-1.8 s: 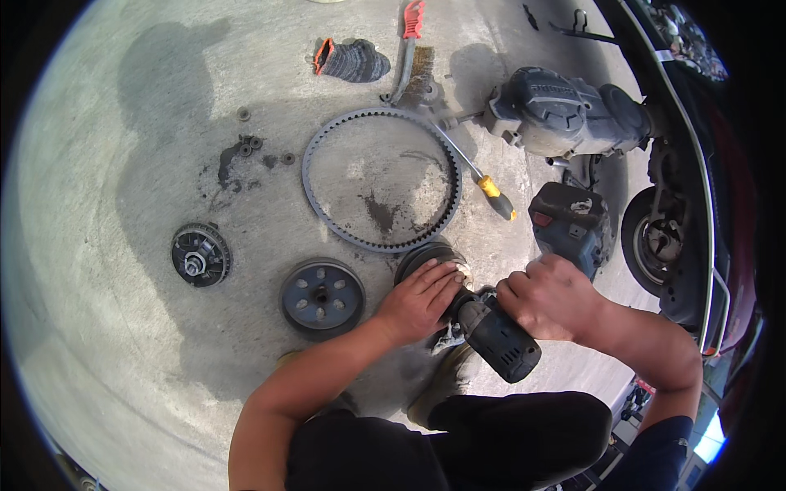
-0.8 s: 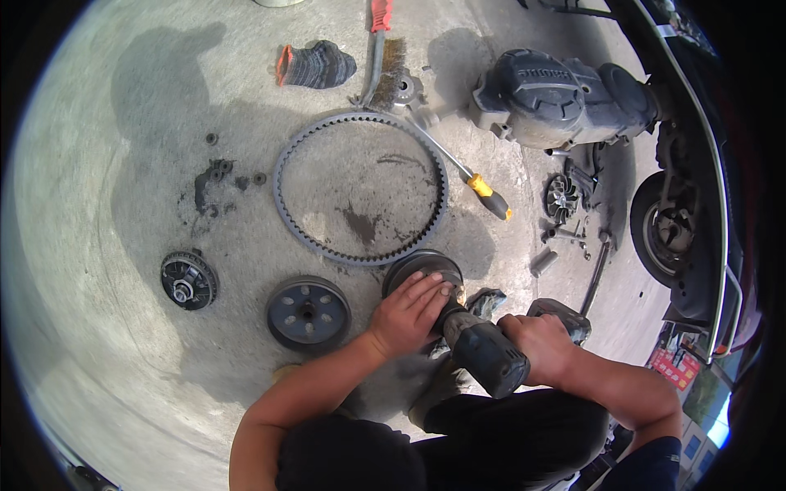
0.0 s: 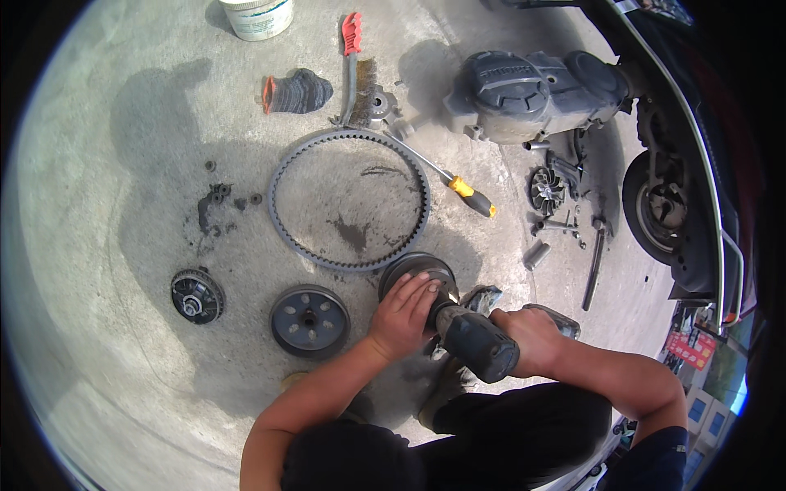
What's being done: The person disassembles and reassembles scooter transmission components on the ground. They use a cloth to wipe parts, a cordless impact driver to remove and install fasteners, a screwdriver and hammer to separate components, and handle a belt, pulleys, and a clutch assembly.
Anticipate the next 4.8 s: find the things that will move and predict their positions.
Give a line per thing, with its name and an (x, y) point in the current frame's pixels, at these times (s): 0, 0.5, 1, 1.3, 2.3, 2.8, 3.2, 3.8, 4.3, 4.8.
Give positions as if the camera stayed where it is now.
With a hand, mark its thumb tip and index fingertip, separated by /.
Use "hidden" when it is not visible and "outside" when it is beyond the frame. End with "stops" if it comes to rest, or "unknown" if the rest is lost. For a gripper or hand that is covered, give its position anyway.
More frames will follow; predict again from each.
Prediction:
cordless impact driver: (504, 336) (502, 336) (501, 336) (500, 337) (482, 344) (484, 349) (482, 350) (500, 333) (521, 303) (532, 296)
left hand: (437, 321)/(435, 285) (436, 319)/(433, 285) (436, 319)/(432, 285) (434, 318)/(432, 284) (397, 306)/(406, 276) (401, 310)/(408, 278) (403, 307)/(409, 275) (423, 320)/(419, 270) (426, 306)/(421, 268) (425, 300)/(417, 270)
right hand: (490, 352)/(503, 330) (488, 353)/(502, 331) (487, 355)/(501, 331) (487, 356)/(499, 331) (466, 363)/(466, 344) (467, 368)/(470, 345) (463, 369)/(468, 344) (480, 348)/(478, 326) (497, 308)/(494, 292) (518, 290)/(515, 283)

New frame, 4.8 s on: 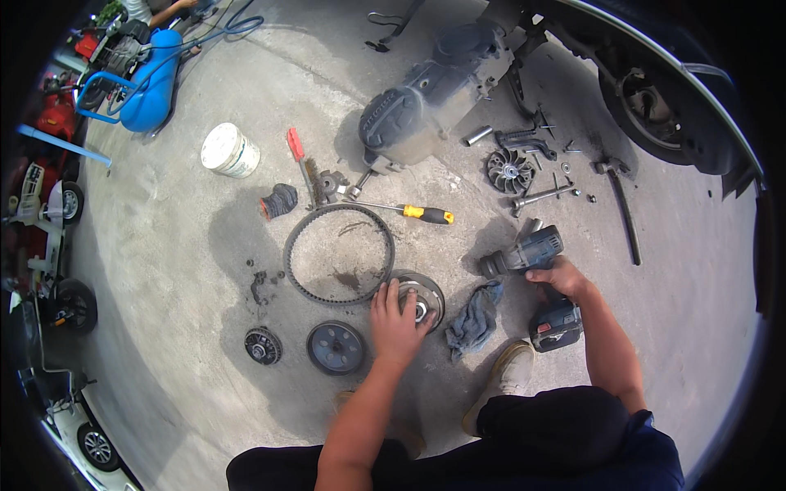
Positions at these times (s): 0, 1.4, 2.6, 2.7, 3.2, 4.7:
large silver nut: (418, 311) (415, 287) (408, 290) (405, 289) (398, 254) (409, 246)
claw hammer: (621, 206) (621, 206) (621, 206) (621, 206) (621, 206) (607, 249)
left hand: (431, 313)/(411, 290) (426, 285)/(402, 276) (418, 288)/(393, 277) (415, 288)/(391, 278) (405, 259)/(400, 246) (433, 317)/(403, 280)
right hand: (527, 275)/(529, 270) (430, 296)/(438, 308) (423, 309)/(433, 316) (422, 309)/(432, 316) (429, 313)/(441, 308) (597, 261)/(600, 260)

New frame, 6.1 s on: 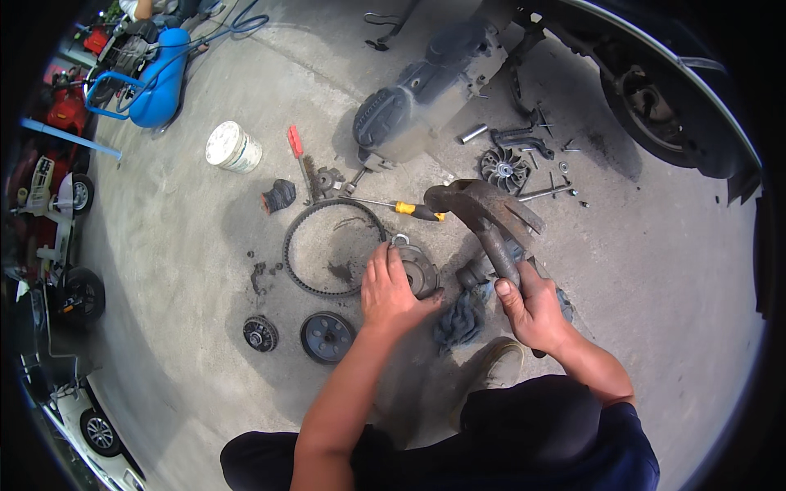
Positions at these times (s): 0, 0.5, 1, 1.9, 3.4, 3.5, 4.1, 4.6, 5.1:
clutch shoe assembly: (405, 276) (402, 285) (398, 284) (333, 308) (261, 325) (259, 330) (240, 403) (226, 388) (248, 367)
claw hammer: (501, 252) (569, 248) (595, 265) (588, 274) stops
large coil spring: hidden hidden (397, 289) (397, 289) (410, 288) (385, 291) (281, 310) stops
left hand: (435, 295)/(393, 244) (423, 303)/(376, 254) (407, 310)/(367, 256) (355, 331)/(325, 276) (298, 335)/(261, 297) (291, 337)/(253, 304) (221, 403)/(248, 380) (215, 389)/(229, 364) (264, 369)/(235, 365)
right hand: (493, 287)/(509, 285) (561, 261)/(572, 273) (593, 278)/(604, 283) (463, 299)/(471, 252) (412, 317)/(387, 271) (389, 315)/(353, 273) (289, 322)/(262, 300) (292, 327)/(261, 301) (355, 267)/(323, 229)

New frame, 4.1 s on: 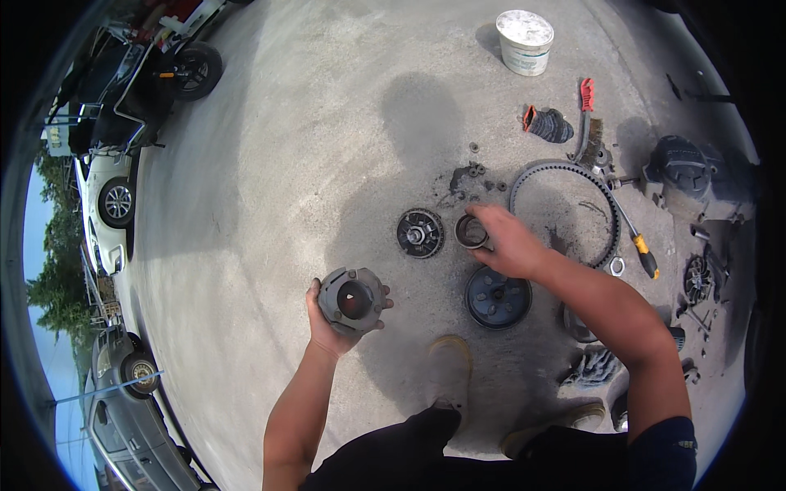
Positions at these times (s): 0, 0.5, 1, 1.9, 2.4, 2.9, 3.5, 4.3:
driven pulley with shaft: (582, 322) (582, 322) (582, 322) (586, 310) (579, 300) (578, 294) (582, 291) (578, 328)
clutch shoe assembly: (351, 301) (352, 275) (360, 252) (372, 259) stops
blue-grey cloth: (593, 367) (593, 367) (593, 367) (593, 367) (593, 367) (593, 367) (585, 369) (640, 302)
left hand: (315, 279)/(369, 273) (333, 265)/(359, 240) (374, 264)/(340, 237) (525, 301)/(518, 288) (570, 279)/(583, 282) (564, 330)/(574, 282) (568, 332)/(579, 269) (572, 305)/(581, 290)
right hand: (475, 251)/(470, 207) (472, 257)/(463, 206) (593, 260)/(598, 204) (578, 324)/(596, 303) (576, 323)/(598, 294) (592, 345)/(610, 307) (587, 367)/(593, 353) (619, 336)/(622, 319)

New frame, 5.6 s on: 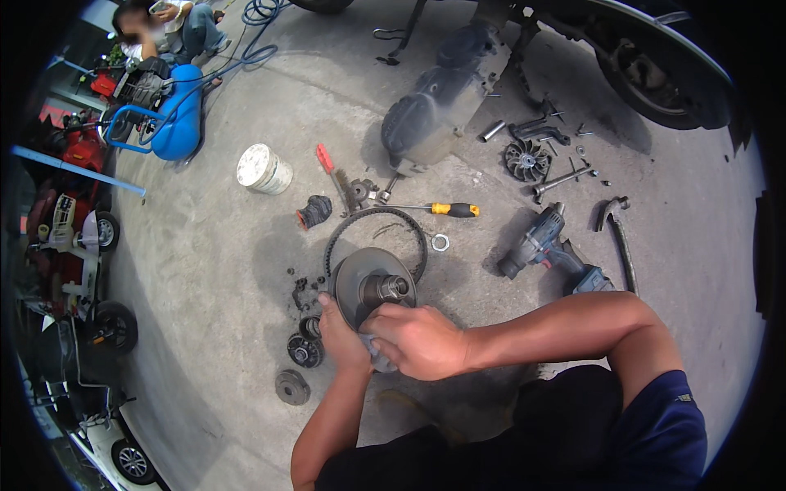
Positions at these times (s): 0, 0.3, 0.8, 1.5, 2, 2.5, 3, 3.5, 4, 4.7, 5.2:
driven pulley with shaft: (375, 290) (366, 296) (400, 325) (377, 292) (352, 284) (348, 288) (374, 294) (406, 313) (403, 311) (437, 324) (460, 340)
blue-grey cloth: (381, 351) (410, 272) (377, 286) (404, 349) (423, 263) (482, 299) (493, 298) stops
left hand: (319, 297)/(350, 289) (307, 297)/(338, 280) (359, 288)/(383, 300) (344, 289)/(353, 304) (316, 295)/(333, 306) (317, 309)/(331, 321) (357, 316)/(356, 309) (424, 354)/(393, 276) (420, 340)/(404, 291) (434, 317)/(431, 299) (449, 327)/(442, 317)
right hand: (382, 340)/(371, 326) (424, 314)/(404, 303) (402, 313)/(397, 309) (398, 312)/(397, 307) (430, 252)/(436, 245) (463, 289)/(461, 271) (395, 325)/(393, 298) (411, 336)/(405, 331) (413, 330)/(417, 316) (433, 342)/(445, 342) (448, 346)/(468, 369)

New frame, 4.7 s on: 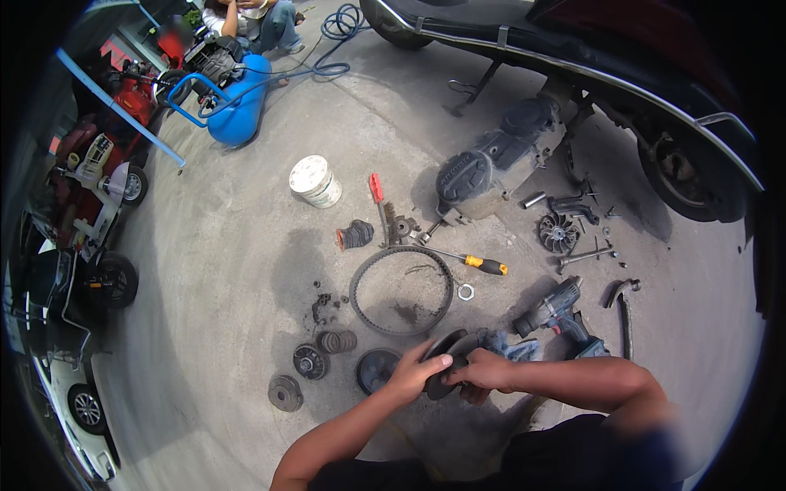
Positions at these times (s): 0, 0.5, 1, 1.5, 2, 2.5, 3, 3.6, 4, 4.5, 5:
driven pulley with shaft: (451, 363) (462, 384) (462, 384) (461, 378) (460, 379) (460, 383) (456, 386) (456, 386) (456, 386) hidden hidden
left hand: (450, 356)/(448, 341) (455, 370)/(449, 360) (447, 395)/(451, 370) (459, 394)/(461, 381) (462, 402)/(463, 382) (451, 403)/(451, 375) (305, 372)/(291, 361) unknown
right hand: (443, 379)/(451, 383) (451, 387)/(462, 413) (456, 392)/(460, 411) (482, 399)/(488, 378) (479, 398)/(489, 377) (478, 399)/(480, 380) (524, 323)/(538, 318) unknown

